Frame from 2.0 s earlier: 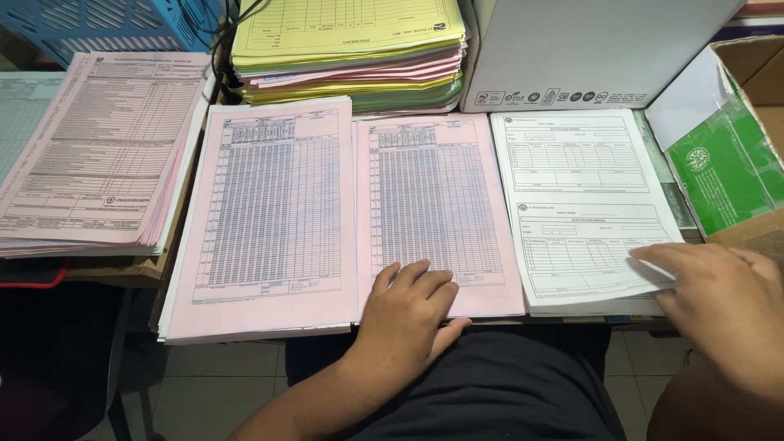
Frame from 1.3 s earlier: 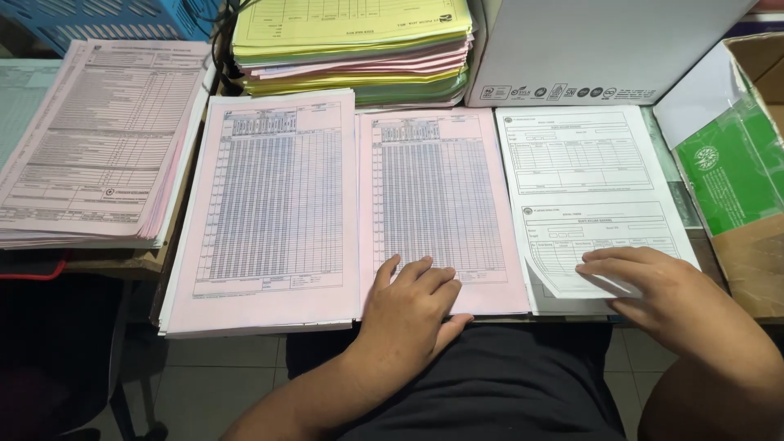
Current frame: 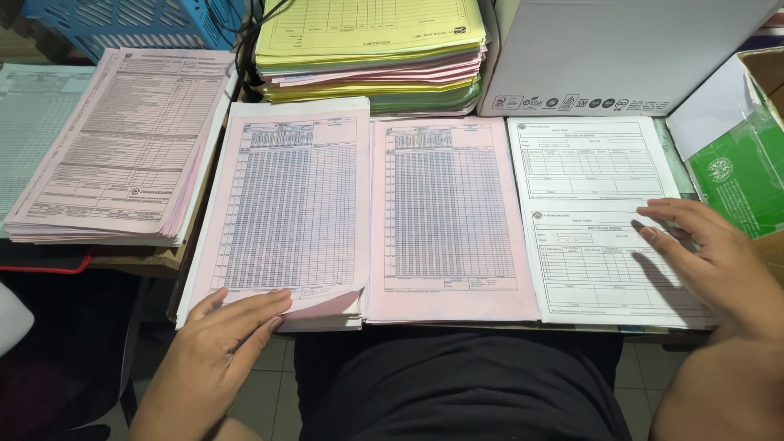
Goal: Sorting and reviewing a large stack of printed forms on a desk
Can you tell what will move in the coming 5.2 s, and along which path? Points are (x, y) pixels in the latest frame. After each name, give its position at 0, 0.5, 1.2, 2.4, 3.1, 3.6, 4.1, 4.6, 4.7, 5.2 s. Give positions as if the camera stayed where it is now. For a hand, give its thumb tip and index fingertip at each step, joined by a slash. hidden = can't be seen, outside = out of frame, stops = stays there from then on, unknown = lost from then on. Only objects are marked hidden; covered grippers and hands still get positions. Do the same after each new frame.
single pink grid form: (289, 205) (275, 187) (481, 218) (459, 207) (454, 207) stops
left hand: (274, 329)/(292, 303) (253, 283)/(246, 289) (474, 309)/(488, 300) (471, 301)/(486, 295) (462, 309)/(482, 298) (486, 321)/(499, 293) (485, 324)/(490, 293) (484, 318)/(482, 291) stops
right hand: (649, 232)/(639, 214) (661, 227)/(638, 218) (657, 232)/(635, 224) (648, 238)/(629, 230) (647, 238)/(630, 229) (646, 236)/(635, 222) (541, 269)/(536, 245) (562, 255)/(528, 234) (568, 257)/(529, 236) (551, 261)/(532, 248)

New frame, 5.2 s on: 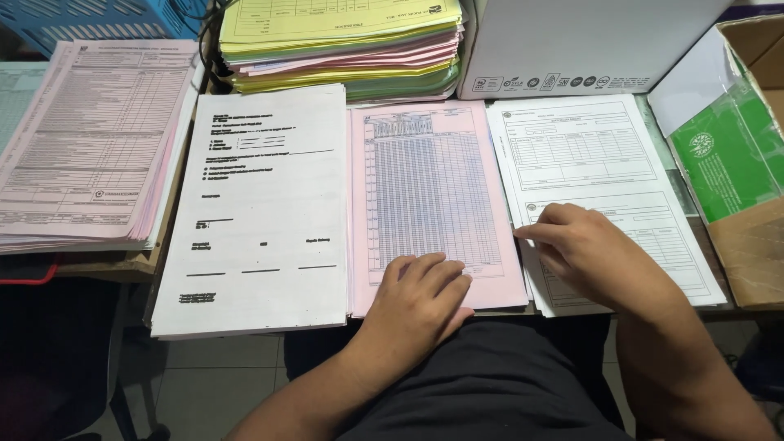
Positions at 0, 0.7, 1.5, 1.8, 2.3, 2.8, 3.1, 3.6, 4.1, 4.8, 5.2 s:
stack of pink grid forms: (431, 198) (427, 200) (427, 199) (425, 200) (445, 225) (483, 200) (520, 142) (477, 108) (487, 103) (507, 93) (495, 83)
left hand: (470, 307)/(464, 280) (466, 287)/(469, 268) (473, 308)/(466, 267) (482, 307)/(468, 260) (474, 307)/(493, 285) (443, 320)/(427, 259) (345, 186)/(326, 108) (346, 57)/(362, 37) (423, 81)/outside (415, 85)/(408, 55) (416, 93)/(425, 72)
right hand: (534, 248)/(515, 236) (533, 282)/(495, 225) (511, 284)/(480, 233) (501, 282)/(481, 223) (555, 230)/(510, 203) (560, 240)/(550, 188) (605, 209)/(612, 149) (572, 144)/(592, 108) (582, 113)/outside (577, 139)/(616, 43) (548, 134)/(556, 70)

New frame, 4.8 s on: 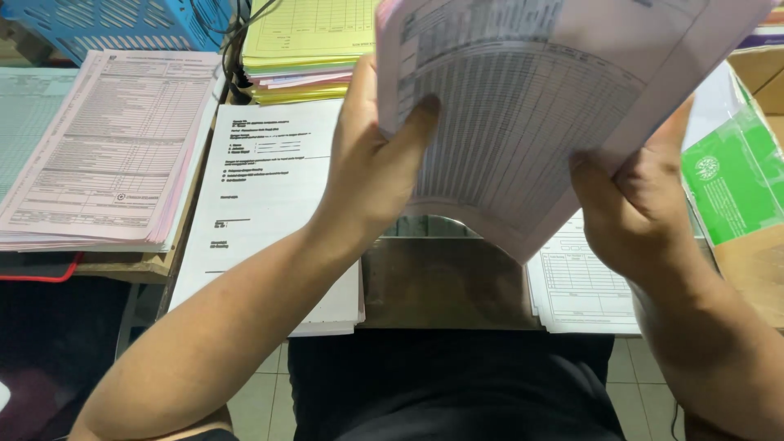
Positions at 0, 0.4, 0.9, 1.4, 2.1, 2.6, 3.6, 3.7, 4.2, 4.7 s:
stack of pink grid forms: (521, 110) (508, 100) (512, 101) (490, 122) (448, 208) stops
left hand: (435, 102)/(428, 73) (433, 108)/(441, 88) (433, 132)/(432, 137) (429, 128)/(426, 169) (410, 334)/(418, 315) (456, 315)/(465, 305) (438, 304)/(456, 295) (435, 302)/(453, 295) (434, 300)/(452, 295) (417, 314)/(438, 303)
right hand: (587, 156)/(626, 68) (558, 150)/(567, 89) (546, 144)/(555, 95) (535, 173)/(523, 123) (493, 226)/(476, 190) (497, 222)/(491, 177) (506, 244)/(486, 196) (506, 244)/(491, 191) (508, 244)/(501, 191) (506, 243)/(499, 189)

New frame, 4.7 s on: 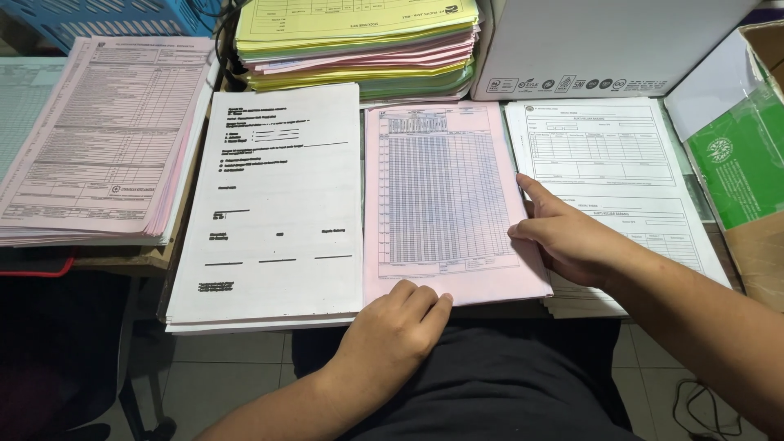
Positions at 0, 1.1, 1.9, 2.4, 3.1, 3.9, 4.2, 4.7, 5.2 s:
stack of white printed forms: (605, 190) (605, 190) (605, 190) (605, 190) (605, 190) (618, 197) (677, 192) (619, 201) (613, 199)
left hand: (420, 307)/(442, 295) (417, 315)/(426, 324) (411, 311)/(424, 327) (406, 319)/(421, 330) (544, 349)/(556, 298) (559, 349)/(569, 297) (588, 284)/(578, 245) (565, 280)/(531, 229) (577, 296)/(535, 226)
right hand: (511, 233)/(504, 177) (391, 125)/(364, 112) (489, 126)/(453, 107) (661, 196)/(648, 161) (654, 204)/(683, 177) (687, 196)/(692, 171) (762, 179)/(777, 141) (695, 208)/(725, 169) (678, 207)/(723, 182)

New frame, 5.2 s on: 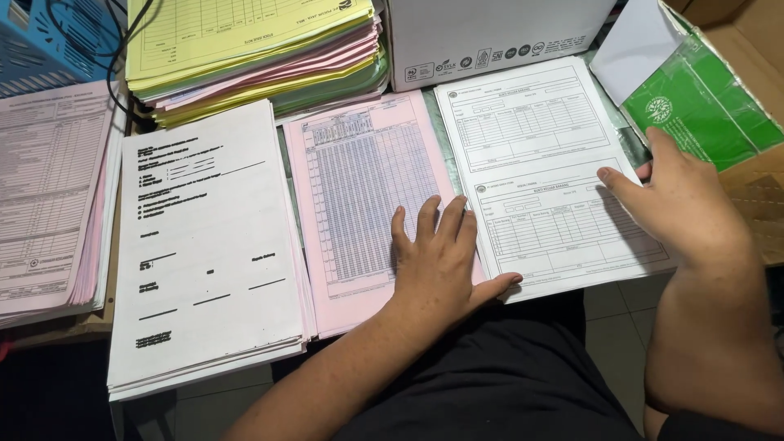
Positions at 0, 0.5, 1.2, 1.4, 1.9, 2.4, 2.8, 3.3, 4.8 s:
stack of white printed forms: (541, 174) (542, 174) (542, 174) (542, 174) (543, 173) (546, 172) (550, 172) (553, 165) (669, 94)
left hand: (518, 281)/(468, 217) (514, 279)/(466, 215) (483, 259)/(468, 216) (484, 262)/(468, 217) (467, 260)/(469, 216) (465, 258)/(469, 215) (467, 258)/(469, 216) (499, 270)/(482, 243) (550, 127)/(554, 85)
right hand: (605, 171)/(647, 135) (620, 193)/(660, 137) (515, 303)/(494, 260) (514, 301)/(488, 264) (506, 306)/(487, 276) (499, 308)/(487, 274) (509, 298)/(507, 274) (551, 253)/(537, 207) (769, 109)/(772, 166)

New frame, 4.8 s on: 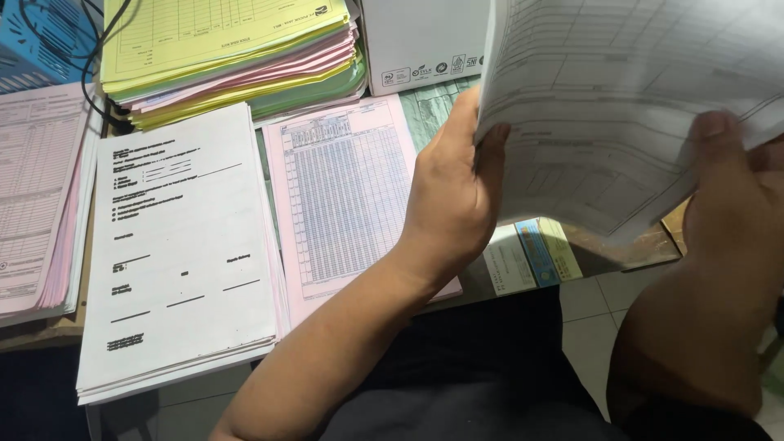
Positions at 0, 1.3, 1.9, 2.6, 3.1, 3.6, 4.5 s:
stack of white printed forms: (625, 98) (655, 112) (539, 114) (609, 126) (614, 130) (574, 249) (555, 174)
left hand: (502, 126)/(508, 87) (498, 146)/(490, 127) (380, 165)/(348, 160) (490, 147)/(464, 103) (480, 145)/(489, 128) (402, 209)/(403, 166) (402, 223)/(428, 187)
right hand: (713, 112)/(718, 166) outside (658, 187)/(703, 180) (717, 189)/outside (727, 173)/(781, 137) unknown

